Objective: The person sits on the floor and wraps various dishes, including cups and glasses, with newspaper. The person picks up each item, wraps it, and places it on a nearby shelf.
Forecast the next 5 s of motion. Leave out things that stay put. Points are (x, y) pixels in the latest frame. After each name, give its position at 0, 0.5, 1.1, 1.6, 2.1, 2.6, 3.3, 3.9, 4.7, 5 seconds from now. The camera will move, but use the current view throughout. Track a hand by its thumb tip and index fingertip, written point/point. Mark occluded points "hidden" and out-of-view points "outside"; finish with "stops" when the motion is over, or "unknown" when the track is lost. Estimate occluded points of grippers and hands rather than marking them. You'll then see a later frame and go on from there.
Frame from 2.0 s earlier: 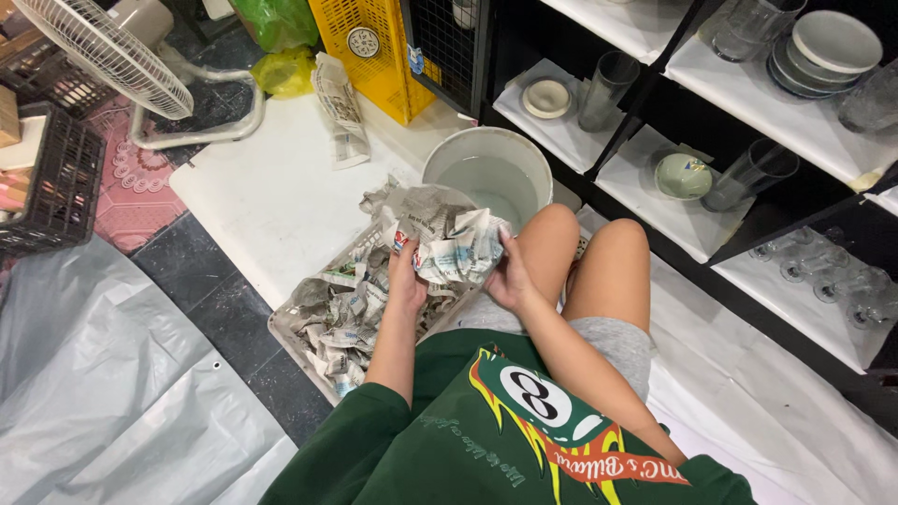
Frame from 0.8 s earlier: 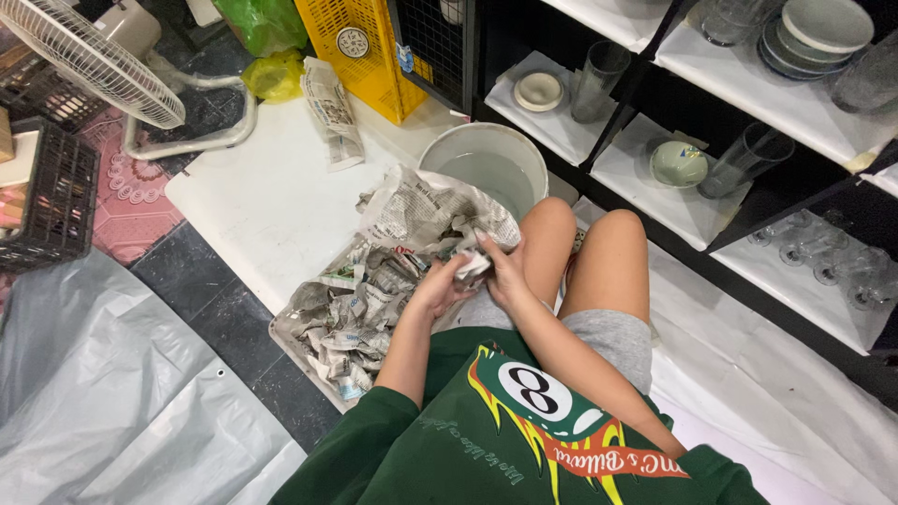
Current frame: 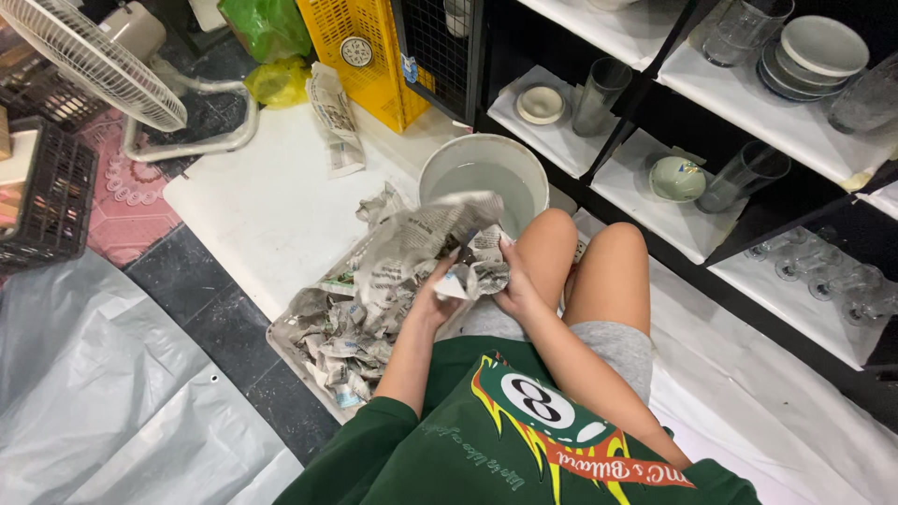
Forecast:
crumpled newspaper sheet with blue and red print: (428, 252) (450, 219) (454, 238) (443, 230) (375, 320) (380, 318) (371, 316) stops
clear glass with blue print: hidden (471, 236) hidden hidden (478, 260) (489, 256) (544, 264) (662, 273) (725, 301) (719, 279)
left hand: (452, 256)/(464, 257) (457, 252)/(464, 253) (436, 256)/(403, 238) (381, 249)/(365, 235) (352, 359)/(373, 332) (401, 353)/(380, 338) (501, 273)/(509, 253) (641, 282)/(639, 242) (694, 316)/(695, 264) (681, 305)/(689, 251)
right hand: (505, 241)/(486, 239) (505, 236)/(474, 243) (470, 258)/(472, 232) (477, 253)/(481, 239) (476, 259)/(485, 237) (494, 255)/(486, 239) (544, 271)/(544, 242) (675, 288)/(668, 263) (686, 312)/(741, 285) (688, 295)/(739, 258)

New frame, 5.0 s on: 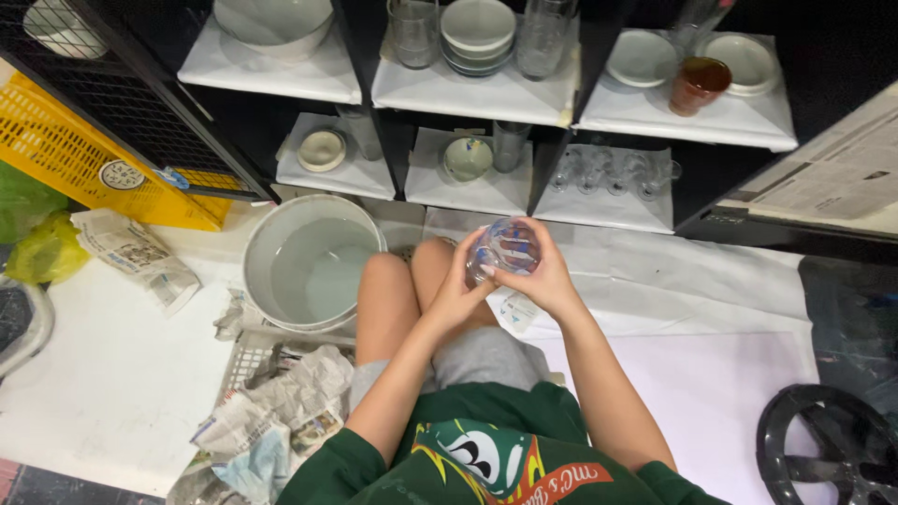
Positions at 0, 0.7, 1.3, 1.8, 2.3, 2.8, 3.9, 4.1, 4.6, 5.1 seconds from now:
crumpled newspaper sheet with blue and red print: (274, 421) (274, 421) (274, 421) (274, 421) (275, 427) (276, 443) (279, 409) (275, 382) (295, 390) (297, 383)
clear glass with blue print: (505, 251) (443, 161) (437, 167) (431, 156) (434, 141) stops
left hand: (497, 282)/(481, 232) (415, 196)/(425, 192) (427, 215)/(432, 207) (389, 211)/(394, 203) (309, 365)/(300, 354) (336, 396)/(327, 407) (358, 358)/(358, 337) (351, 354)/(348, 327) (344, 373)/(343, 356) (358, 365)/(351, 342)
right hand: (495, 273)/(515, 222) (433, 164)/(452, 135) (434, 176)/(449, 146) (432, 173)/(447, 132) (340, 276)/(336, 253) (307, 359)/(301, 350) (334, 362)/(330, 359) (331, 363)/(329, 361) (343, 361)/(341, 360) (320, 347)/(319, 354)

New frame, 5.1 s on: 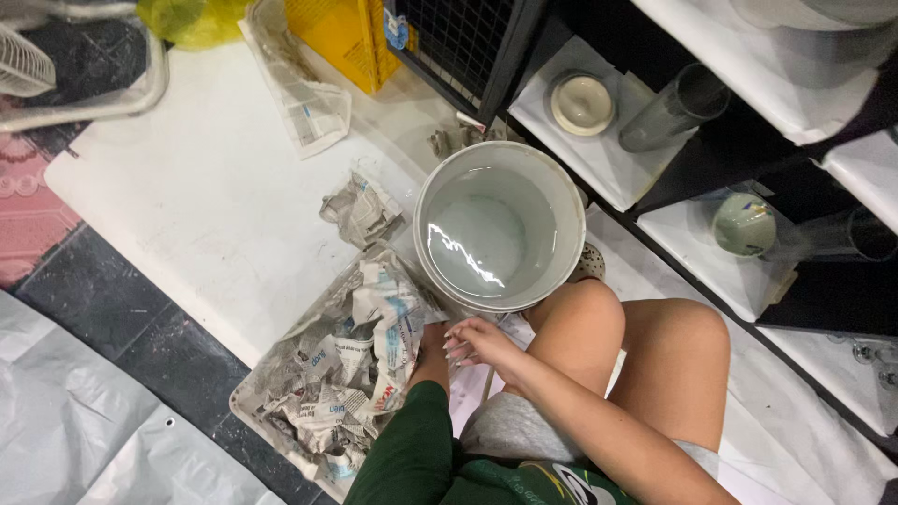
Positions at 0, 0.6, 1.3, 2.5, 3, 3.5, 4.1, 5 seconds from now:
crumpled newspaper sheet with blue and red print: (386, 320) (383, 323) (346, 327) stops
crumpled newspaper sheet with blue lettering: hidden hidden (421, 353) (392, 368) (486, 369) (520, 350) (523, 357) (507, 350)
left hand: (453, 340)/(455, 311) (449, 325)/(442, 302) (398, 347)/(420, 336) (357, 360)/(388, 345) (504, 433)/(475, 364) (511, 389)/(504, 368) (513, 386)/(496, 370) (487, 369)/(475, 348)
right hand: (461, 329)/(453, 333) (469, 330)/(461, 336) (444, 345)/(439, 327) (460, 363)/(453, 328) (509, 340)/(476, 329) (550, 324)/(510, 317) (545, 338)/(522, 325) (532, 336)/(517, 323)

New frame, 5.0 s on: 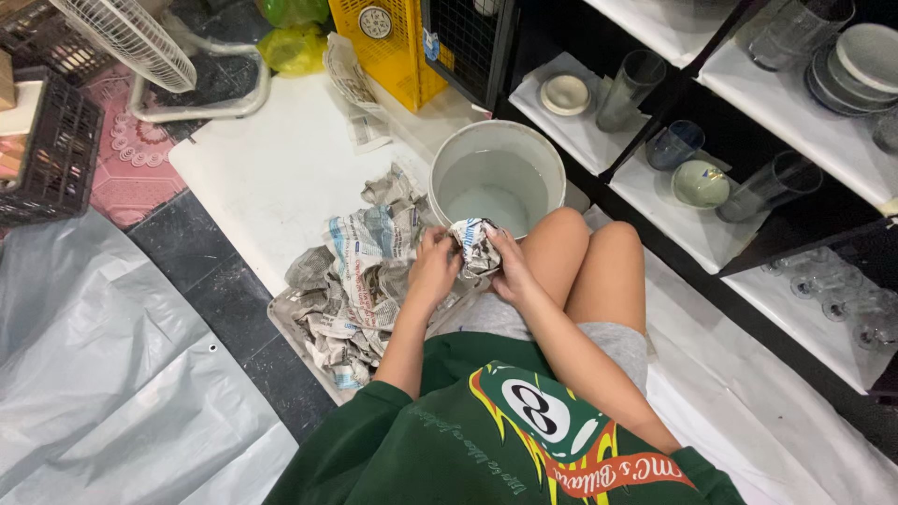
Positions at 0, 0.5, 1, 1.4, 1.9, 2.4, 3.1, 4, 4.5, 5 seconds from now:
crumpled newspaper sheet with blue lettering: (476, 247) (478, 242) (484, 239) (485, 241) (478, 234) (485, 227) (483, 227) (489, 211) (479, 224) (450, 245)
left hand: (459, 261)/(452, 247) (452, 241)/(446, 238) (475, 234)/(473, 229) (471, 242)/(465, 215) (423, 221)/(436, 224) (399, 224)/(409, 226) (469, 248)/(450, 228) (470, 247)/(460, 216) (453, 251)/(446, 236) (439, 264)/(429, 259)
right hand: (493, 232)/(485, 228) (506, 223)/(484, 225) (512, 226)/(483, 224) (517, 221)/(479, 225) (516, 233)/(479, 234) (524, 230)/(484, 232) (515, 232)/(487, 228) (518, 228)/(487, 222) (510, 231)/(477, 229) (486, 241)/(471, 235)

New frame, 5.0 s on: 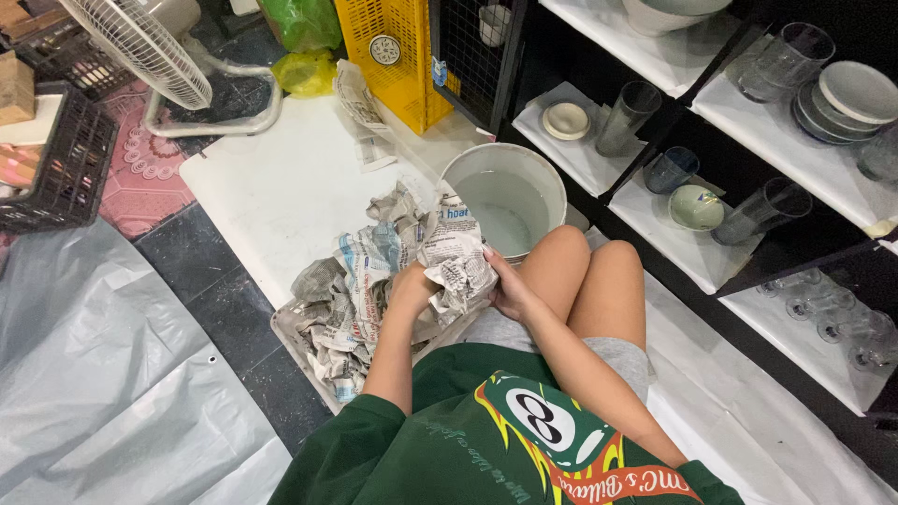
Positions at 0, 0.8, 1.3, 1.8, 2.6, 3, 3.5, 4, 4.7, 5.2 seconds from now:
crumpled newspaper sheet with blue and red print: (365, 275) (365, 275) (365, 275) (365, 275) (365, 275) (404, 315) (482, 277) stops
crumpled newspaper sheet with blue lettering: (456, 255) (465, 248) (490, 225) (436, 230) (359, 257) (378, 293) (379, 265) stops
striped ceramic cup: hidden (423, 264) (422, 242) (466, 263) (500, 261) (499, 264) (491, 260) (584, 250) (894, 320) outside
left hand: (444, 275)/(434, 270) (408, 254)/(408, 241) (401, 250)/(411, 238) (450, 262)/(442, 269) (387, 283)/(375, 250) (412, 331)/(396, 323) (437, 294)/(428, 272) (599, 285)/(573, 220) (828, 363)/(868, 273) outside
right hand: (491, 253)/(476, 247) (492, 260)/(484, 252) (500, 258)/(521, 238) (484, 266)/(477, 252) (514, 262)/(497, 252) (515, 263)/(501, 256) (507, 253)/(485, 250) (608, 256)/(600, 232) (828, 325)/outside outside

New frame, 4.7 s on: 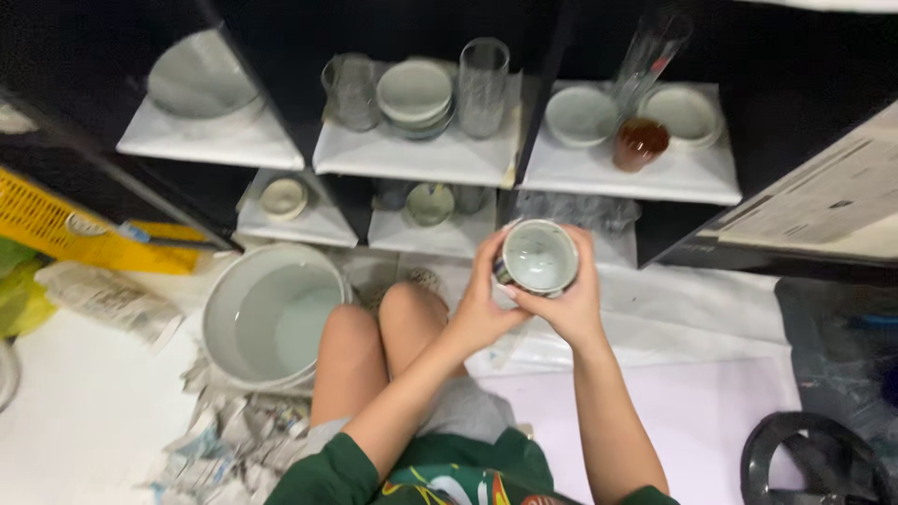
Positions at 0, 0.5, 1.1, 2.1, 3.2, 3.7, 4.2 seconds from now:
crumpled newspaper sheet with blue and red print: (260, 442) (260, 442) (260, 442) (260, 442) (260, 442) (233, 494) outside
crumpled newspaper sheet with blue lettering: (213, 438) (213, 438) (213, 438) (213, 438) (220, 471) (247, 461) (247, 423)
striped ceramic cup: (536, 260) (653, 92) (600, 85) (602, 86) hidden hidden hidden
left hand: (538, 307)/(506, 229) (565, 234)/(560, 192) (567, 195)/(561, 158) (555, 206)/(556, 170) (253, 460)/(218, 452) (305, 502)/(275, 471) (302, 393)/(294, 377)
right hand: (510, 287)/(552, 229) (618, 117)/(672, 68) (574, 105)/(617, 73) (599, 102)/(669, 73) (269, 381)/(262, 364) (282, 398)/(283, 396) (287, 399)/(293, 403)

